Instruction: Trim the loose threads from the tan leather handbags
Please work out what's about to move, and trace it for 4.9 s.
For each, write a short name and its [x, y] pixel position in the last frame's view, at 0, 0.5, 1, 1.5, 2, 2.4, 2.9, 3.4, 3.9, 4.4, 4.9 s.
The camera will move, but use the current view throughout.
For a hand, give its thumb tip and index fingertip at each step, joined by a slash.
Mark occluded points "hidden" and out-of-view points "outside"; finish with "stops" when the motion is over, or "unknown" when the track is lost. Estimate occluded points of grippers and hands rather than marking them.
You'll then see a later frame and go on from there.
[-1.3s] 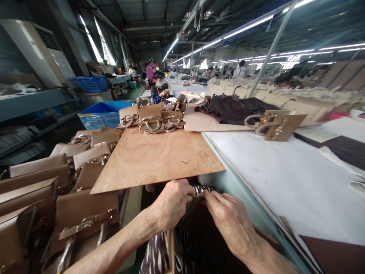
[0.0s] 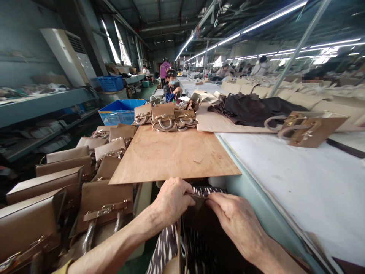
tan leather handbag with brown lining: [205, 237] [207, 240] [205, 242] [211, 246] [208, 236] [200, 212] [202, 255] [207, 252] [207, 255] [210, 256] [209, 259]
left hand: [192, 202]/[194, 206] [193, 201]/[195, 210] [189, 202]/[185, 211] [185, 210]/[190, 195] [174, 208]/[183, 193] [175, 185]/[182, 180] [179, 223]/[188, 203] [182, 213]/[189, 208] [184, 213]/[190, 216] [185, 219]/[189, 223] [182, 246]/[190, 240]
right hand: [211, 199]/[207, 207] [204, 196]/[199, 205] [200, 197]/[200, 208] [197, 203]/[195, 206] [199, 183]/[203, 188] [209, 177]/[220, 187] [226, 226]/[234, 245] [223, 222]/[230, 240] [222, 222]/[229, 239] [220, 221]/[229, 239] [221, 220]/[226, 236]

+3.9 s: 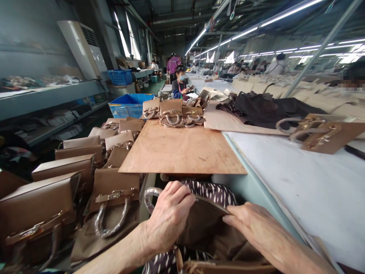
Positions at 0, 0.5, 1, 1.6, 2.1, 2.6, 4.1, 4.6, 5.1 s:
left hand: [191, 203]/[196, 206] [191, 207]/[195, 212] [189, 231]/[195, 227] [189, 237]/[196, 228] [189, 211]/[194, 218] [187, 205]/[191, 215] [188, 200]/[188, 205] [189, 200]/[189, 205] [188, 198]/[190, 202]
right hand: [227, 215]/[232, 231] [225, 214]/[232, 231] [226, 214]/[230, 229] [224, 212]/[225, 225] [225, 213]/[228, 227] [223, 216]/[223, 221] [216, 203]/[226, 214] [217, 205]/[230, 213] [217, 205]/[229, 213]

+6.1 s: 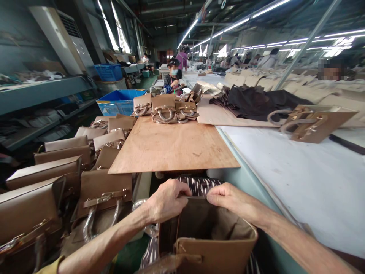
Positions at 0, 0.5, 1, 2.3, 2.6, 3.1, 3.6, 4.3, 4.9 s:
tan leather handbag with brown lining: [208, 238] [210, 241] [209, 246] [197, 258] [200, 259] [196, 256] [194, 259] [194, 261] [198, 272]
left hand: [183, 201]/[190, 204] [186, 206]/[192, 210] [189, 209]/[190, 209] [176, 210]/[179, 221] [179, 211]/[182, 223] [170, 208]/[171, 224] [167, 222]/[171, 229] [172, 230]/[174, 227] [193, 237]/[189, 245]
right hand: [207, 200]/[218, 210] [208, 203]/[222, 212] [196, 206]/[198, 219] [196, 211]/[204, 226] [191, 214]/[190, 224] [182, 216]/[194, 230] [182, 219]/[195, 231] [178, 219]/[183, 238] [200, 225]/[202, 244]

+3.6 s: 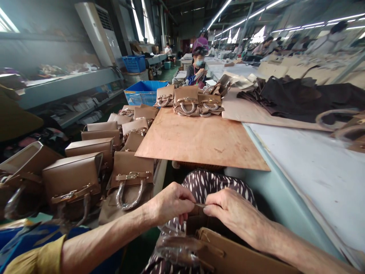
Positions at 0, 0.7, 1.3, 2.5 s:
tan leather handbag with brown lining: [220, 247] [219, 248] [222, 259] [257, 270]
left hand: [192, 208]/[195, 214] [198, 215]/[199, 214] [220, 227]/[214, 233] [227, 237]/[222, 255]
right hand: [206, 208]/[221, 222] [203, 207]/[207, 225] [225, 218]/[226, 236] [294, 253]/[308, 272]

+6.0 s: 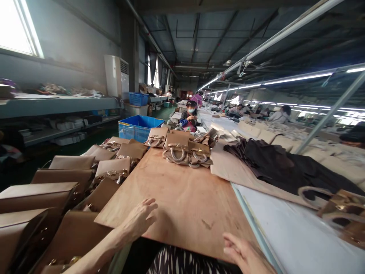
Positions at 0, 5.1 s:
tan leather handbag with wrapped handles: [176, 147] [179, 140]
left hand: [153, 218]/[159, 212] [180, 154]/[181, 144]

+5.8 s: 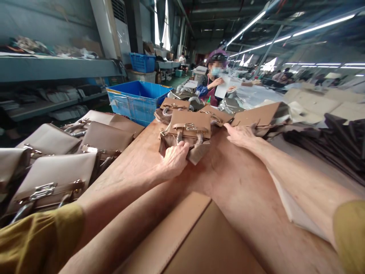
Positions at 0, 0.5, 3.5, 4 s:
tan leather handbag with wrapped handles: [187, 135] [179, 147] hidden hidden
tan leather handbag with gold clasp: [216, 117] [207, 118] hidden hidden
left hand: [181, 157]/[186, 152] [173, 174]/[180, 166] unknown
right hand: [224, 135]/[226, 128] [207, 135]/[209, 131] unknown

